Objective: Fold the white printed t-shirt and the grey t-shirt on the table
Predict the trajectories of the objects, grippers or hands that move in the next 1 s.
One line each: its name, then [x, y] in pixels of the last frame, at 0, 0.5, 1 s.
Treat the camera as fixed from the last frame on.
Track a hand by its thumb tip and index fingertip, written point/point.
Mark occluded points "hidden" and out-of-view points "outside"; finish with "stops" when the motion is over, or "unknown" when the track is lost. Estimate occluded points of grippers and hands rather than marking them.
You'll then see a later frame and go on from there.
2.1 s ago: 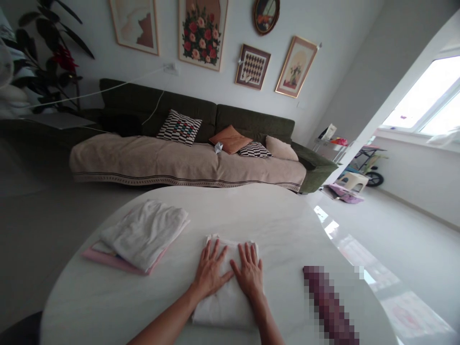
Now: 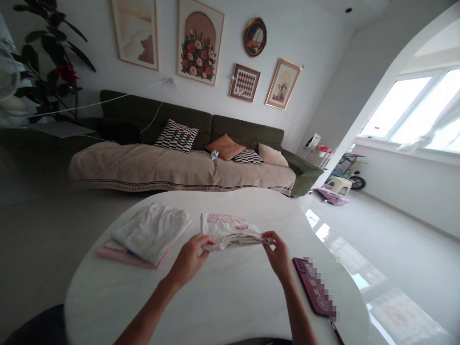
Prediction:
white t-shirt with pink print: [231, 232] [226, 263] [228, 272]
left hand: [207, 252]/[216, 248] [197, 288]/[207, 285] [186, 313]/[197, 303]
right hand: [266, 243]/[263, 240] [203, 294]/[196, 282] [223, 321]/[210, 309]

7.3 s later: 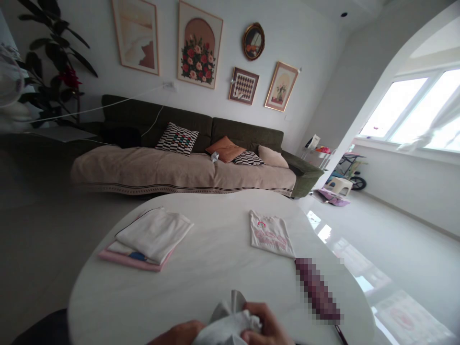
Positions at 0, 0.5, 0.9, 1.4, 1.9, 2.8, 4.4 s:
grey t-shirt: [229, 326] [269, 316] [252, 265] [256, 220] [241, 265] [221, 272] [222, 267]
right hand: [248, 321]/[246, 311] [312, 282]/[308, 279] [312, 249]/[311, 247] [336, 188]/[332, 194] [339, 203]/[329, 203] [239, 294]/[242, 275] [254, 230]/[257, 229]

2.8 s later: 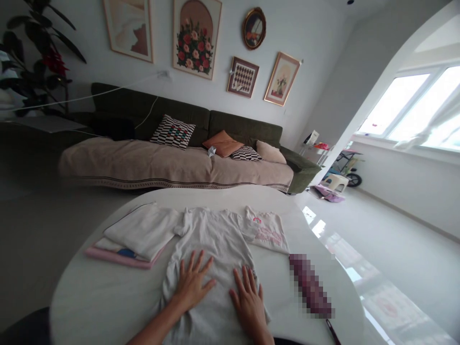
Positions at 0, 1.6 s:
right hand: [232, 290]/[235, 271] [249, 226]/[252, 225]

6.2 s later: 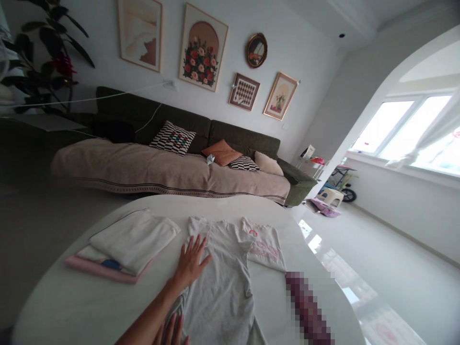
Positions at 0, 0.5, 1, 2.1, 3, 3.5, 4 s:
grey t-shirt: [218, 281] [218, 281] [217, 274] [210, 297] [204, 298] [206, 295] [207, 292]
left hand: [207, 259]/[204, 241] [191, 329]/[193, 295] [190, 331]/[194, 294] [189, 330]/[192, 297] outside/[192, 300] unknown

